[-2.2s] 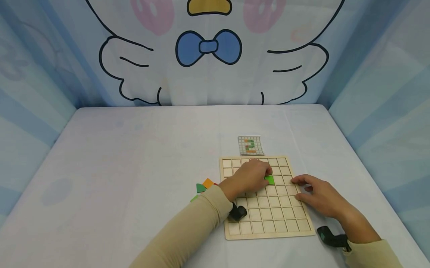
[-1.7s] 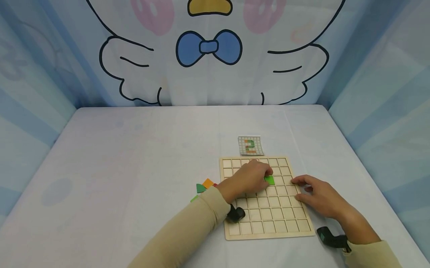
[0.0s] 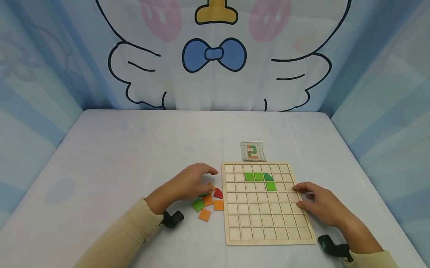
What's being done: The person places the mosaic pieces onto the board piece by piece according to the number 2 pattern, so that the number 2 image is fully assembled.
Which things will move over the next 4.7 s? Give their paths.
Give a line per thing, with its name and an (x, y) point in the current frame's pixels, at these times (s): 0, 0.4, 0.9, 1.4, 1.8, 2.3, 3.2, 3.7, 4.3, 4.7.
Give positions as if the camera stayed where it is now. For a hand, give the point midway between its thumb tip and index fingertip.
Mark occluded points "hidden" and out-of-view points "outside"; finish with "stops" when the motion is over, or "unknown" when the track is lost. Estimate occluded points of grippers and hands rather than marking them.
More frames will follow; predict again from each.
dark green quarter-circle tile: (203, 194) (203, 194) (203, 191) (202, 188) (201, 186) (200, 184) (214, 181) (235, 181) (253, 187) (262, 190)
left hand: (216, 180) (206, 186) (203, 189) (205, 187) (207, 187) (203, 185) (216, 182) (236, 181) (255, 186) (263, 190)

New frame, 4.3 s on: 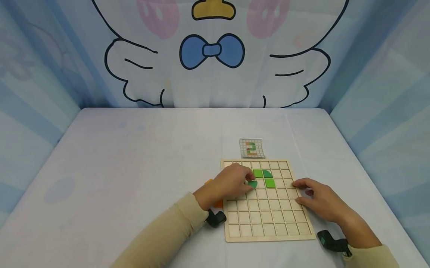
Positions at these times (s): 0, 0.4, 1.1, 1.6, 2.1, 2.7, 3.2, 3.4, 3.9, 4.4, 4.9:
dark green quarter-circle tile: (253, 184) (261, 187) (270, 194) stops
left hand: (255, 183) (262, 187) (271, 193) (272, 192) (274, 191) (274, 191) (266, 184) (261, 181) (252, 178) (238, 173) (223, 175)

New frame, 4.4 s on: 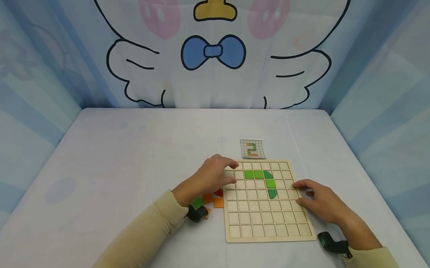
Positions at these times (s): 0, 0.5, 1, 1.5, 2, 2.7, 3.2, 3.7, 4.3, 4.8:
orange square tile: (211, 184) (211, 184) (211, 184) (211, 183) (211, 182) (212, 179) (228, 183) (245, 186) (255, 192) (258, 194)
left hand: (239, 174) (224, 175) (215, 179) (213, 182) (213, 182) (213, 178) (230, 182) (246, 184) (256, 189) (260, 191)

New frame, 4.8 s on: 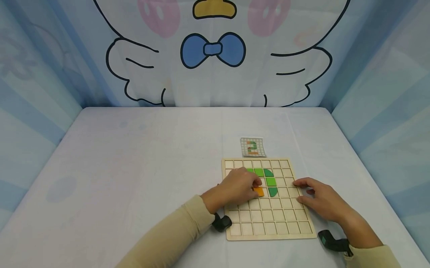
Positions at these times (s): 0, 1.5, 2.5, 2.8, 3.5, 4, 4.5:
left hand: (260, 189) (264, 190) (251, 186) (241, 184) (216, 181) (208, 190) (215, 188)

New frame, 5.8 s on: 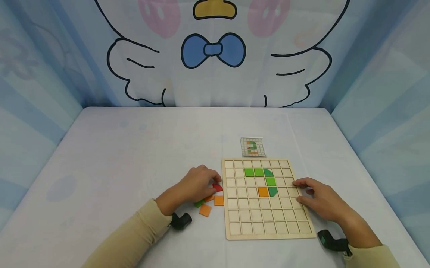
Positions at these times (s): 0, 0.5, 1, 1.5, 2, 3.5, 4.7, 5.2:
red quarter-circle tile: (218, 188) (216, 186) (214, 185) (213, 184) (213, 183) (217, 182) (246, 189) (251, 192)
left hand: (219, 186) (218, 186) (219, 185) (218, 185) (217, 183) (220, 180) (249, 186) (253, 190)

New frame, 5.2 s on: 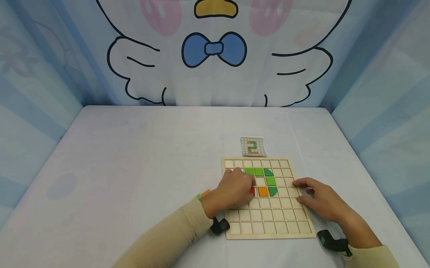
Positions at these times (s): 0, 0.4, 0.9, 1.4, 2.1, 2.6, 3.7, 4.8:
light green square tile: (199, 197) (199, 197) (199, 197) (199, 197) (199, 197) (199, 197) (199, 197) (222, 193)
left hand: (253, 190) (255, 190) (256, 191) (253, 190) (227, 186) (208, 192) (200, 197) (222, 192)

